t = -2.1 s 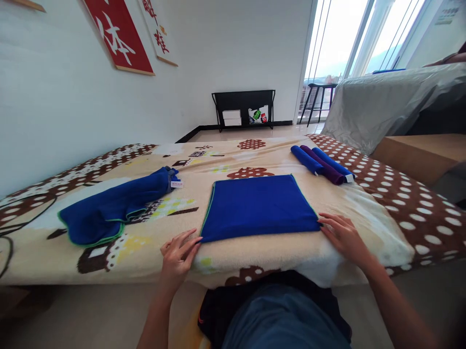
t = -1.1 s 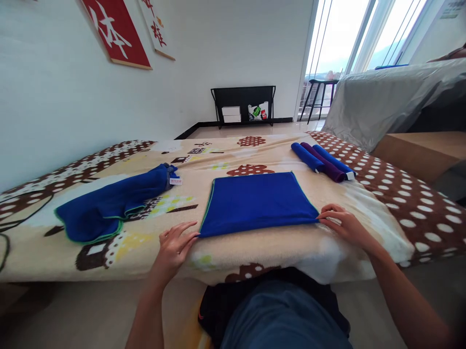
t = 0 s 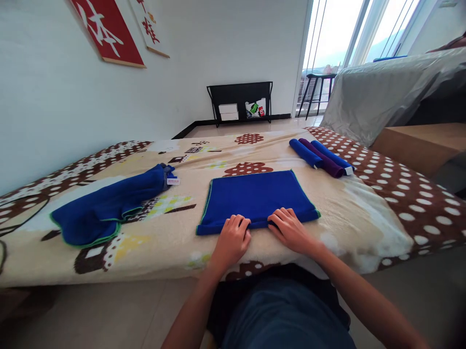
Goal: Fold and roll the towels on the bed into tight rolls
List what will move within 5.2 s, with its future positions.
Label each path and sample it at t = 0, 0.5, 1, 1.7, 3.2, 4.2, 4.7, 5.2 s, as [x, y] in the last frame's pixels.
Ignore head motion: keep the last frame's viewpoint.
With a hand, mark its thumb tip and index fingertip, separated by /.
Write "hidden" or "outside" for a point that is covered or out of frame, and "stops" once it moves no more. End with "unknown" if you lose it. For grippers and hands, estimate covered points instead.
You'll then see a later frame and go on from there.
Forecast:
left hand: [246, 230]/[252, 225] [225, 225]/[223, 228] [207, 225]/[203, 226] [227, 234]/[225, 219] [205, 230]/[206, 224] [203, 235]/[210, 225] [196, 235]/[201, 231] [223, 225]/[227, 215]
right hand: [270, 225]/[268, 224] [291, 216]/[296, 216] [303, 211]/[308, 209] [294, 221]/[292, 208] [312, 215]/[308, 209] [318, 217]/[308, 211] [322, 215]/[317, 213] [300, 215]/[291, 206]

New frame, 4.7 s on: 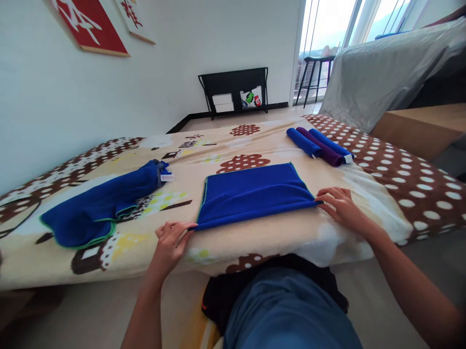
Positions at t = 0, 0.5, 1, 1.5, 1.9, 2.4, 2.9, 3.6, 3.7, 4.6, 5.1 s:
left hand: [192, 232]/[197, 228] [219, 220]/[223, 210] [230, 224]/[230, 212] [215, 215]/[214, 204] [236, 206]/[236, 197] [202, 233]/[206, 223] [200, 220]/[206, 214] [213, 217]/[221, 208] [236, 216]/[244, 206] [211, 212]/[212, 203] [204, 221]/[212, 211]
right hand: [320, 206]/[315, 203] [298, 206]/[288, 198] [286, 211]/[284, 201] [298, 195]/[297, 188] [272, 195]/[271, 189] [318, 213]/[307, 206] [309, 200]/[303, 198] [297, 204]/[284, 197] [279, 212]/[263, 205] [298, 199]/[296, 188] [310, 202]/[302, 197]

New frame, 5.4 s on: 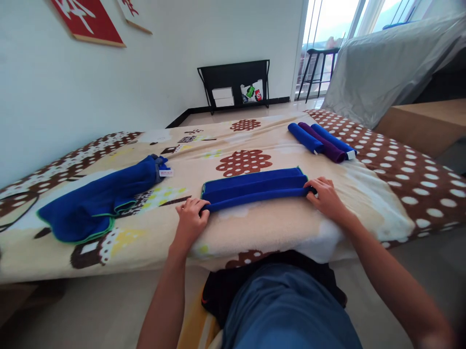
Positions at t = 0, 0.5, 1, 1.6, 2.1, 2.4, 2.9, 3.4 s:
blue towel with green trim: [255, 188] [253, 192] [254, 194] [254, 191] [253, 199] stops
left hand: [205, 209]/[212, 206] [244, 208]/[253, 198] [206, 219]/[211, 205] [204, 211]/[210, 201] [199, 208]/[204, 204] [232, 214]/[237, 199] [254, 203]/[254, 189] [218, 213]/[216, 194]
right hand: [310, 192]/[304, 190] [270, 202]/[262, 198] [309, 198]/[301, 186] [306, 189]/[299, 182] [305, 187]/[302, 185] [281, 205]/[270, 195] [261, 201]/[252, 189] [296, 198]/[287, 182]

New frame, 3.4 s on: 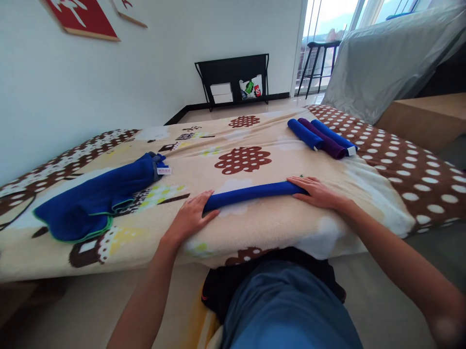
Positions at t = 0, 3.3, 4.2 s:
blue towel with green trim: [251, 193] [316, 122] [318, 110]
blue towel with green trim: [98, 196] [114, 153] [243, 109]
left hand: [217, 211]/[215, 192] [151, 166]/[144, 172] [229, 117]/[232, 123]
right hand: [295, 195]/[287, 180] [340, 144]/[334, 138] [237, 180]/[233, 148]

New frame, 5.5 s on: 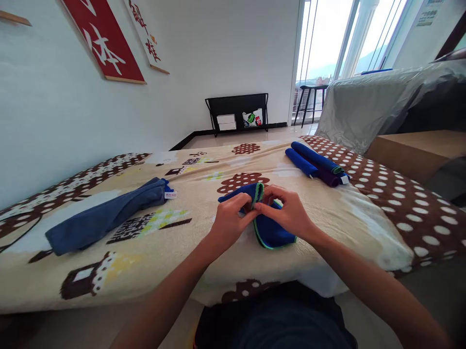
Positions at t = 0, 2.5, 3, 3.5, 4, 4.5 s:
blue towel with green trim: [264, 211] [238, 203] [239, 210] [241, 215] [245, 222] [243, 228]
right hand: [255, 206]/[260, 206] [437, 109]/[433, 129] unknown

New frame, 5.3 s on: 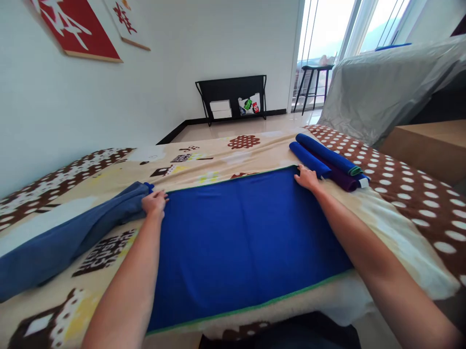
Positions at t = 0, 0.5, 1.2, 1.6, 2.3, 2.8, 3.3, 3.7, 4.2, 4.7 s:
blue towel with green trim: [248, 240] [245, 238] [247, 235] [247, 231] [248, 234] [248, 235] [247, 234] [247, 235] [246, 229] [245, 237]
left hand: [168, 190]/[167, 188] [225, 190]/[224, 184] [138, 298]/[135, 274] [122, 318]/[112, 321] [121, 324]/[110, 332] [111, 325]/[102, 326] [244, 254]/[242, 234] [157, 283]/[155, 257] [187, 224]/[182, 213] [237, 197]/[235, 188]
right hand: [296, 174]/[297, 165] [253, 184]/[253, 178] [342, 217]/[341, 209] [329, 221]/[337, 221] [368, 251]/[373, 244] [380, 243]/[383, 234] [282, 250]/[277, 229] [326, 232]/[323, 213] [304, 201]/[302, 190] [241, 202]/[237, 193]

